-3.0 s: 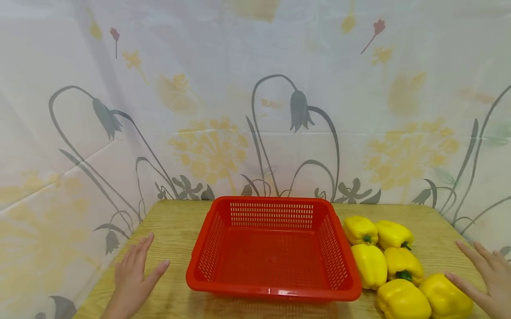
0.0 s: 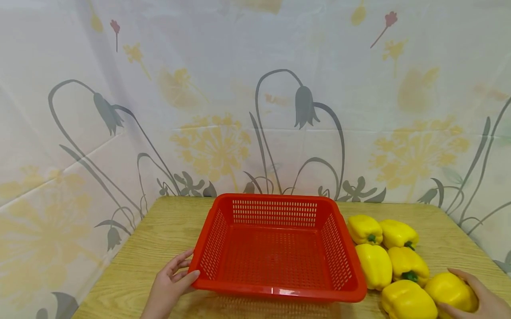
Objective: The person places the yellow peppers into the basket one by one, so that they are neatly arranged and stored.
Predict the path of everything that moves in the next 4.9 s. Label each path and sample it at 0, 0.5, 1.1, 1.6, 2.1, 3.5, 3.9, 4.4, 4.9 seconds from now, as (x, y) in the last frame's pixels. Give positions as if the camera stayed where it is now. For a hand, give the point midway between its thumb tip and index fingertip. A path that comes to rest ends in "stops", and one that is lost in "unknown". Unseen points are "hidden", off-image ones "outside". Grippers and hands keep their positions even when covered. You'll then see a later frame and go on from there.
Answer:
yellow bell pepper: (450, 294) (452, 293) (454, 275) (438, 259) (418, 247) (370, 230) (357, 226) (341, 217) (319, 210)
right hand: (445, 284) (447, 281) (450, 259) (435, 249) (415, 240) (367, 226) (355, 221) (340, 213) (320, 207)

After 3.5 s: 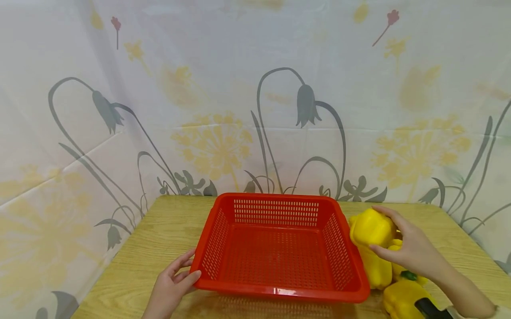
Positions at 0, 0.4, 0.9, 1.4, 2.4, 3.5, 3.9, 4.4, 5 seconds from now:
yellow bell pepper: (373, 229) (360, 225) (344, 217) (322, 209) (290, 206) (257, 218) (248, 224) (241, 228) (239, 226)
right hand: (369, 226) (357, 220) (343, 212) (322, 206) (289, 205) (255, 215) (247, 222) (240, 225) (240, 222)

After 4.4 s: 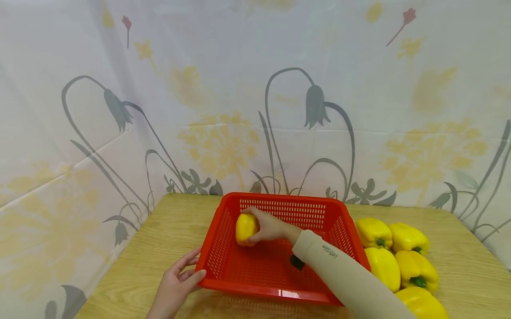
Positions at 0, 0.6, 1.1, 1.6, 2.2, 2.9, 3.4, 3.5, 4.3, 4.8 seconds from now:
right hand: (246, 226) (246, 222) (251, 213) (254, 206) (265, 201) (292, 201) (315, 207) (318, 209) (350, 228) (366, 238)

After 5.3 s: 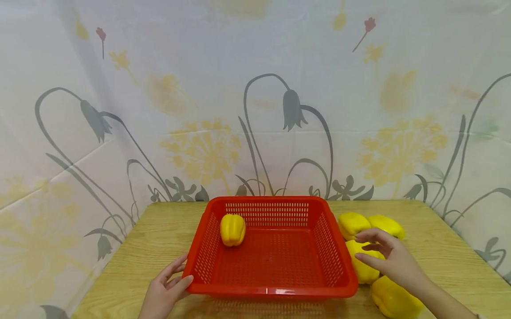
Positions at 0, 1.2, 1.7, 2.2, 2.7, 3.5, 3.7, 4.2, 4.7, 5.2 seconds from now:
yellow bell pepper: (396, 298) (396, 298) (394, 296) (397, 295) (399, 292) (395, 284) (394, 281) (388, 267) (374, 253) (357, 243)
right hand: (356, 244) (379, 273) (388, 284) (388, 291) (391, 290) (389, 283) (389, 278) (384, 264) (374, 252) (358, 244)

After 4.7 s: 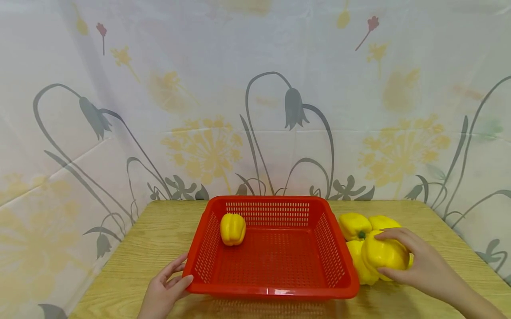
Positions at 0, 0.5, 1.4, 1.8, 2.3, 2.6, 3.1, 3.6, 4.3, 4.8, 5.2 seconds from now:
yellow bell pepper: (386, 254) (369, 245) (338, 231) (322, 226) (303, 223) (292, 222) (276, 222) (265, 223) (255, 225) (255, 231) (255, 231)
right hand: (375, 253) (360, 244) (329, 232) (314, 227) (297, 225) (286, 223) (272, 223) (260, 223) (252, 226) (252, 232) (253, 231)

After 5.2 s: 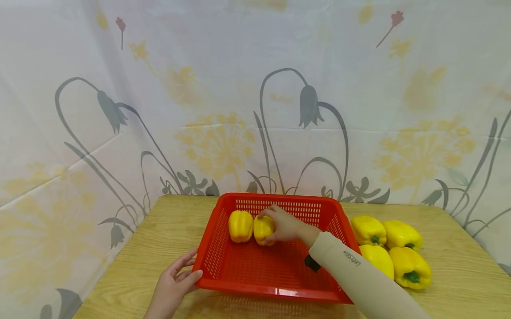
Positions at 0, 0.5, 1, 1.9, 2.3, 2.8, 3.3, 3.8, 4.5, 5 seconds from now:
right hand: (263, 230) (265, 227) (265, 214) (272, 203) (278, 204) (294, 204) (311, 210) (328, 218) (359, 233) (375, 245)

